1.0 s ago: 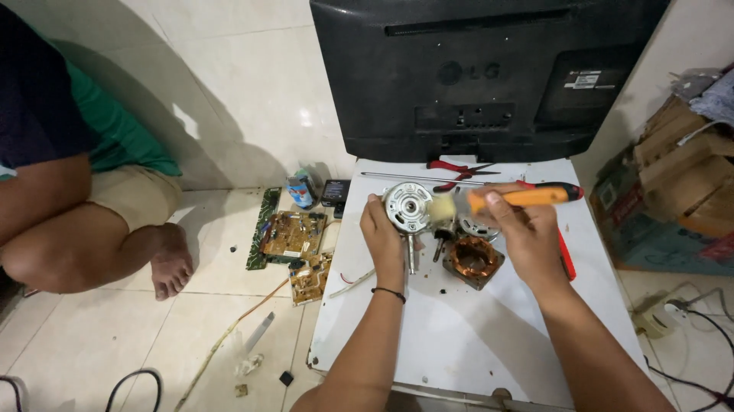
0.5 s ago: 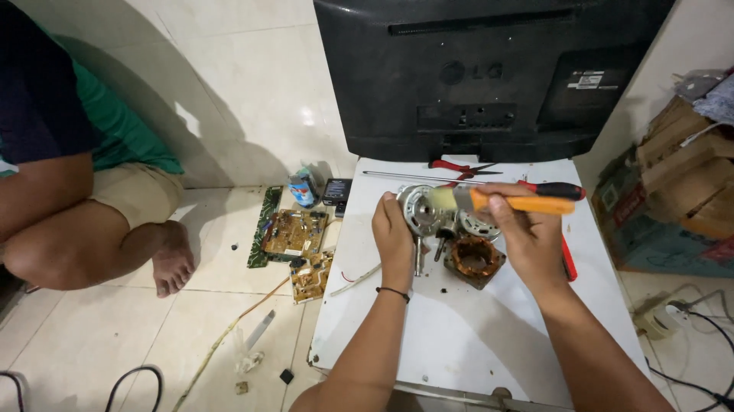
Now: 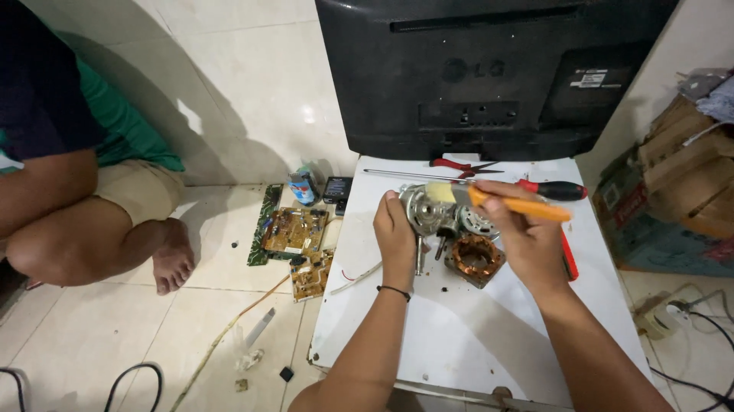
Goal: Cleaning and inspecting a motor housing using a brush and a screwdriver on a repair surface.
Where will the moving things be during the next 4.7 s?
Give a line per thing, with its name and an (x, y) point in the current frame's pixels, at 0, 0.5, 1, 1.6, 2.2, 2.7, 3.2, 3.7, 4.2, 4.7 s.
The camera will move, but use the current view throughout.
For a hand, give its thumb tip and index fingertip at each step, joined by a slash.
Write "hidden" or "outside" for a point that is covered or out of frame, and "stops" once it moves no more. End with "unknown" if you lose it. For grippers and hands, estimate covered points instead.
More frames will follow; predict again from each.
orange-handled paintbrush: (497, 203) (491, 204) (491, 207) (507, 201) (480, 210) (547, 180) (538, 179) (512, 191) (504, 195) (504, 195)
round silver motor housing with a metal stem: (423, 212) (429, 210) (422, 207) (422, 206) (423, 207) (407, 195) (398, 186) (397, 189) (459, 198) (546, 181)
left hand: (388, 194)/(409, 210) (393, 192)/(414, 210) (386, 191)/(408, 210) (385, 192)/(405, 207) (391, 190)/(414, 208) (411, 188)/(405, 198) (399, 186)/(380, 177) (393, 187)/(379, 178) (465, 221)/(458, 190) (457, 226)/(448, 210)
right hand: (473, 207)/(467, 202) (473, 210)/(464, 206) (485, 203)/(478, 199) (500, 193)/(490, 188) (477, 205)/(469, 199) (542, 172)/(534, 164) (550, 173)/(546, 166) (526, 199)/(524, 211) (460, 219)/(474, 173) (588, 173)/(538, 163)

